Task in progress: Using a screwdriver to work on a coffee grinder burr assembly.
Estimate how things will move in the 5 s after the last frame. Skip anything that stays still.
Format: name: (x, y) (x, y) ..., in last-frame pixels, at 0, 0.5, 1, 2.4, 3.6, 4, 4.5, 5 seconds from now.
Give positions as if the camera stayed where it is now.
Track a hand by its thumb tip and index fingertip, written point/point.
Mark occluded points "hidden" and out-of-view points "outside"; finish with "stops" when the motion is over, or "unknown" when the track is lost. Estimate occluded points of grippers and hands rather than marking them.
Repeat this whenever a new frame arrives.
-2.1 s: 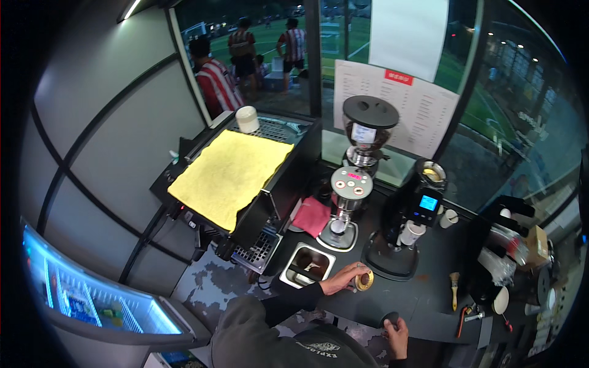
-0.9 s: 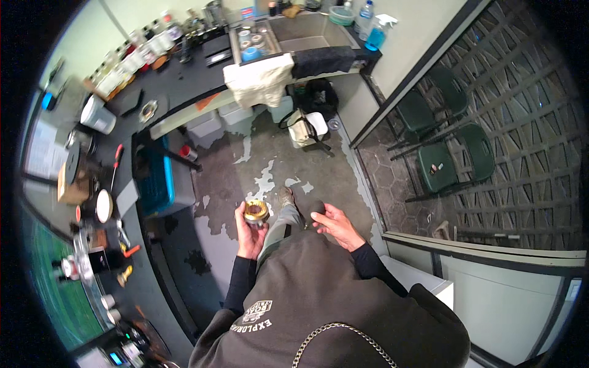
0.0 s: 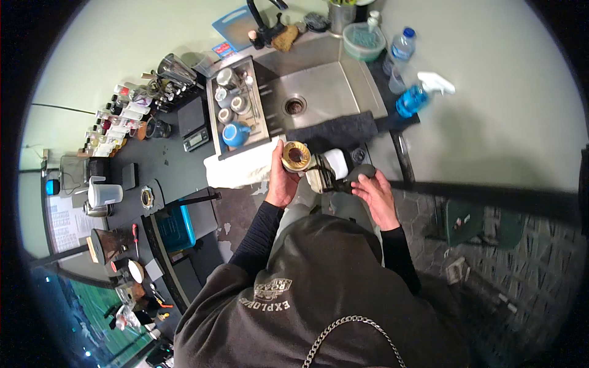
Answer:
gold grinder burr in round metal carrier: (295, 155) (299, 103) (293, 98) (304, 94) stops
black rubber air blower bulb: (364, 174) (312, 78) (303, 74) (321, 85) stops
left hand: (274, 143)/(293, 142) (278, 90)/(298, 93) (278, 86)/(298, 90) (297, 82)/(303, 88) (298, 80)/(306, 86) stops
right hand: (361, 176)/(361, 169) (308, 84)/(312, 74) (298, 76)/(304, 70) (319, 83)/(320, 83) stops

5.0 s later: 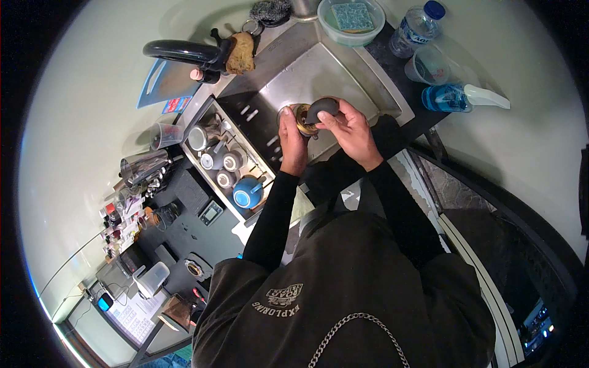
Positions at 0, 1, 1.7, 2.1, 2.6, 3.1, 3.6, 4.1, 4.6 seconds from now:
gold grinder burr in round metal carrier: (304, 119) (307, 121) (285, 104) (281, 166) (306, 316) (308, 360) outside outside (278, 366)
black rubber air blower bulb: (323, 109) (332, 110) (411, 129) (413, 163) (379, 182) (332, 261) (322, 311) (305, 327) (264, 321)
left hand: (284, 109)/(302, 106) (282, 110)/(303, 106) (298, 103)/(282, 96) (222, 165)/(281, 138) (260, 321)/(298, 309) (295, 363)/(302, 360) outside outside outside/(272, 364)
right hand: (323, 111)/(320, 102) (328, 112)/(330, 103) (408, 134)/(416, 113) (425, 157)/(407, 157) (382, 174)/(370, 183) (328, 258)/(327, 262) (316, 312)/(320, 310) (299, 328)/(305, 326) (259, 322)/(263, 320)

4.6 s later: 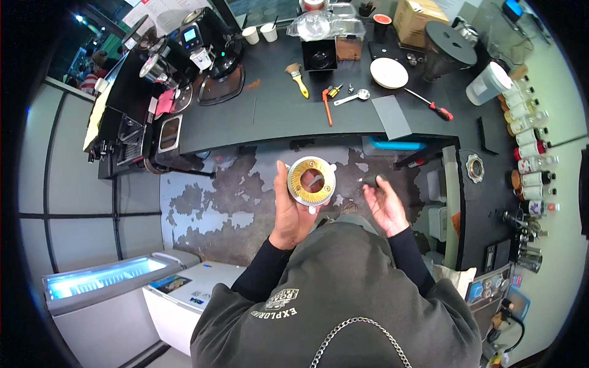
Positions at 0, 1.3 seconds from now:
gold grinder burr in round metal carrier: (312, 181) (250, 48)
left hand: (270, 164)/(317, 161) (216, 41)/(259, 36)
right hand: (380, 176)/(374, 179) (299, 104)/(305, 99)

